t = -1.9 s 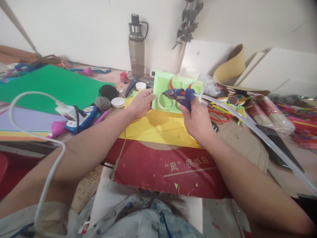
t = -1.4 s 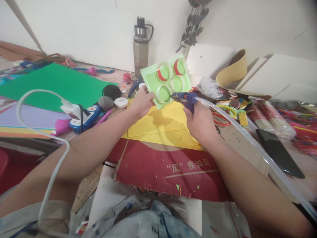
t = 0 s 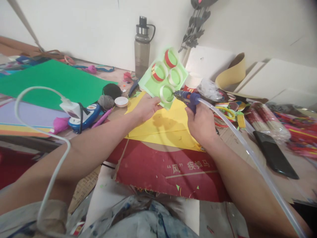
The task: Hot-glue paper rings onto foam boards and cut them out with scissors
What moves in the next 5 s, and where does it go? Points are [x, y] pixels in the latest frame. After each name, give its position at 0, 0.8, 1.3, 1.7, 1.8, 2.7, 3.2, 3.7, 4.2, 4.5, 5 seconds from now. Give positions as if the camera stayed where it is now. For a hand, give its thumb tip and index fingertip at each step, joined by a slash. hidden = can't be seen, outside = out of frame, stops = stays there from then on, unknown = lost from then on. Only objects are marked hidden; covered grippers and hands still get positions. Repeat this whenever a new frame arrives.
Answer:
light green board with paper rings: [164, 79] [170, 84] [166, 73] [168, 68] [168, 69] [168, 80] [172, 86] stops
long translucent glue stick: [250, 152] [245, 154] [248, 157] [257, 131] [258, 143] [249, 157] [261, 144] [256, 140] [262, 125] [264, 129] [264, 144]
left hand: [166, 100]/[165, 82] [168, 107]/[173, 93] [167, 99]/[165, 85] [165, 100]/[163, 85] [166, 101]/[165, 87] [169, 103]/[172, 95] [168, 108]/[172, 101] [164, 106]/[170, 96] [163, 105]/[168, 98] [163, 105]/[169, 96] [167, 106]/[171, 96]
right hand: [186, 108]/[187, 98] [183, 108]/[185, 100] [185, 109]/[187, 100] [185, 110]/[186, 105] [185, 109]/[187, 103] [188, 107]/[189, 100] [185, 107]/[187, 98] [185, 107]/[184, 103] [183, 108]/[183, 106] [184, 108]/[182, 107] [187, 106]/[189, 97]

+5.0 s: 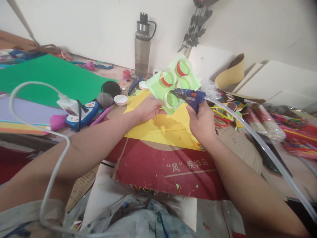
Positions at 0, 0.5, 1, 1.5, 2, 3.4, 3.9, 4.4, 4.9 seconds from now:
light green board with paper rings: [174, 85] [168, 72] [171, 66] [172, 73] [174, 74] [164, 95] [154, 98] stops
blue hot glue gun: [191, 97] [190, 99] [186, 100] [187, 98] [187, 98] [187, 99] [189, 106] [186, 109] [183, 112]
long translucent glue stick: [263, 144] [257, 153] [259, 130] [258, 133] [259, 125] [262, 136] [260, 148] [261, 120] [264, 64]
left hand: [167, 105]/[171, 95] [166, 98]/[166, 84] [162, 98]/[165, 87] [166, 101]/[170, 86] [166, 101]/[169, 88] [163, 105]/[163, 101] [195, 100]/[201, 93] [207, 104]/[208, 106] [204, 98]/[199, 104]
right hand: [187, 105]/[189, 96] [186, 107]/[188, 99] [184, 110]/[184, 102] [182, 107]/[182, 104] [184, 109]/[184, 109] [183, 108]/[183, 107] [180, 112]/[180, 111] [180, 115]/[180, 117] [177, 114]/[179, 115]

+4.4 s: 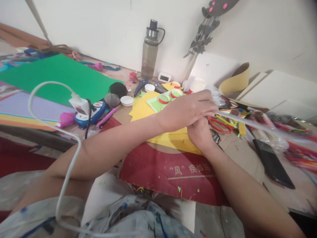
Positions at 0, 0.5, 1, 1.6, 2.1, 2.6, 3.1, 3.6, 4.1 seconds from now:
light green board with paper rings: [165, 101] [165, 101] [165, 101] [165, 101] [171, 105] [174, 104] [183, 96] [184, 81] [184, 83]
blue hot glue gun: [190, 113] [187, 116] [185, 114] [185, 108] [185, 108] [182, 110] [183, 108] [186, 107] [192, 103]
long translucent glue stick: [265, 128] [270, 76] [270, 84] [266, 132] [259, 140] [260, 138] [276, 136] [270, 127] [267, 149]
left hand: [212, 110]/[214, 112] [210, 104]/[205, 110] [204, 105]/[200, 107] [162, 85]/[163, 87] [153, 106]/[149, 99] [157, 99]/[155, 97] [159, 93]/[165, 91] [156, 88]/[160, 84] [159, 88]/[163, 83]
right hand: [184, 118]/[183, 120] [181, 117]/[183, 119] [181, 118]/[181, 118] [183, 115]/[183, 112] [184, 115]/[183, 112] [181, 117]/[180, 118] [182, 115]/[181, 115] [185, 115]/[184, 112] [190, 111]/[189, 105]

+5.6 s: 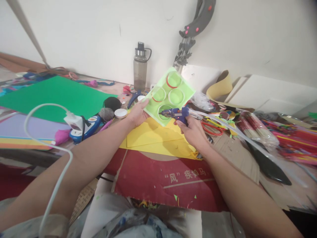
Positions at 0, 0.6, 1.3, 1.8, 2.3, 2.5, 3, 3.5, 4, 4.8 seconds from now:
light green board with paper rings: [167, 97] [165, 91] [167, 90] [163, 95] [163, 94] [163, 95] [163, 94] [163, 92] [158, 95] [159, 99]
blue hot glue gun: [178, 114] [186, 108] [185, 108] [180, 112] [180, 112] [180, 113] [180, 112] [183, 110] [180, 112] [180, 112]
long translucent glue stick: [248, 139] [235, 163] [250, 151] [249, 153] [249, 157] [252, 164] [254, 156] [256, 148] [254, 155] [244, 148]
left hand: [149, 99]/[154, 96] [148, 97]/[154, 95] [153, 100]/[163, 98] [143, 90]/[159, 93] [142, 90]/[159, 95] [144, 90]/[160, 94] [144, 90]/[160, 95] [145, 93]/[159, 94] [144, 89]/[157, 92] [145, 93]/[159, 98]
right hand: [177, 121]/[175, 119] [184, 116]/[185, 109] [182, 116]/[182, 113] [178, 119]/[177, 113] [178, 119]/[178, 113] [178, 119]/[177, 113] [178, 119]/[178, 115] [181, 117]/[181, 113] [178, 119]/[177, 113] [179, 119]/[179, 116]

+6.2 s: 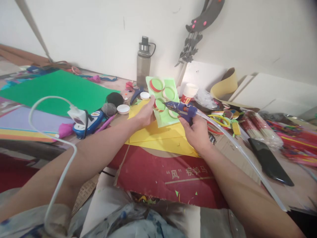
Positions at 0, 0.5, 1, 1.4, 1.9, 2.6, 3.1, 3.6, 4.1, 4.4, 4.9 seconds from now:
light green board with paper rings: [165, 101] [167, 101] [169, 99] [175, 106] [173, 105] [170, 104] [170, 101] [175, 105] [168, 107] [170, 109] [181, 120]
blue hot glue gun: [184, 110] [181, 113] [177, 114] [182, 111] [178, 113] [183, 112] [178, 114] [185, 110] [181, 113] [190, 107] [191, 107]
long translucent glue stick: [243, 151] [224, 167] [249, 135] [256, 157] [254, 138] [241, 166] [251, 133] [256, 159] [258, 155] [252, 160] [253, 162]
left hand: [155, 93]/[166, 97] [159, 96]/[169, 97] [156, 92]/[170, 97] [160, 96]/[176, 104] [156, 94]/[172, 102] [157, 96]/[170, 99] [157, 93]/[170, 99] [161, 97]/[173, 100] [160, 101]/[167, 97] [163, 105]/[168, 98] [174, 114]/[179, 107]
right hand: [179, 117]/[180, 113] [179, 118]/[178, 115] [174, 121]/[176, 116] [178, 119]/[180, 114] [175, 121]/[175, 116] [181, 118]/[181, 116] [175, 121]/[176, 117] [181, 117]/[182, 113] [177, 119]/[178, 116] [184, 114]/[186, 112] [186, 113]/[186, 111]

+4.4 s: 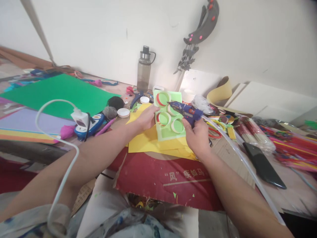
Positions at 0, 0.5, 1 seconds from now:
light green board with paper rings: [169, 114] [179, 124] [179, 127]
long translucent glue stick: [245, 163] [247, 165] [256, 163]
left hand: [162, 110]/[167, 103] [173, 119]/[177, 111] [169, 122]/[175, 110]

